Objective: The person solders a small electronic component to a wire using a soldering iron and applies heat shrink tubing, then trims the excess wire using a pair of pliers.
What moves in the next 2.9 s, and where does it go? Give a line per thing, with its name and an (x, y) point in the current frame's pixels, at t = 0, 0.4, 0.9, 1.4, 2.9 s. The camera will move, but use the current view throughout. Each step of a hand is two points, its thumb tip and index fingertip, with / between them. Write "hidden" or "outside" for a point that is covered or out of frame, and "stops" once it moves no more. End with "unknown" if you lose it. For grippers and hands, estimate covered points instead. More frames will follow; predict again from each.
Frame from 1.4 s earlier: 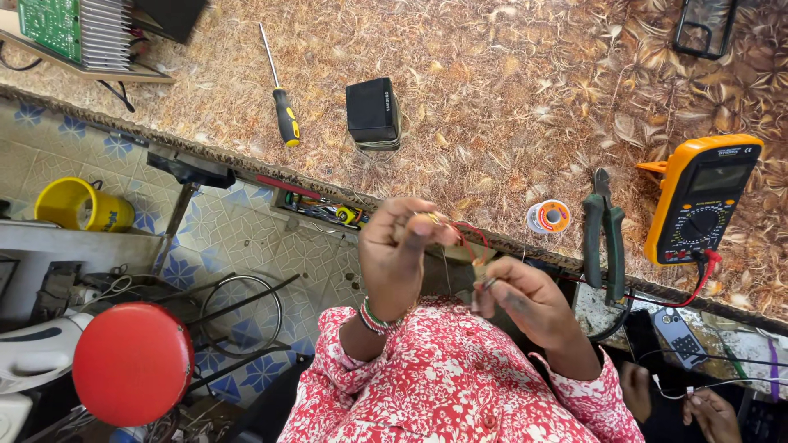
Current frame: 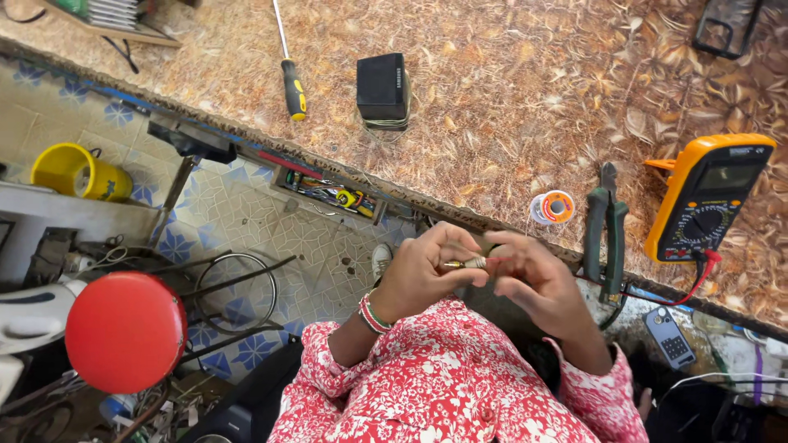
small metal jack plug with wire: (468, 263) (478, 246) (483, 248) (466, 243) (424, 258)
left hand: (483, 274)/(476, 246) (468, 251)/(476, 234) (468, 246)/(472, 230) (462, 238)/(462, 225) (411, 255)/(421, 244)
right hand: (501, 284)/(491, 234) (497, 255)/(493, 242) (477, 249)/(479, 231) (474, 252)/(473, 241) (432, 250)/(415, 273)

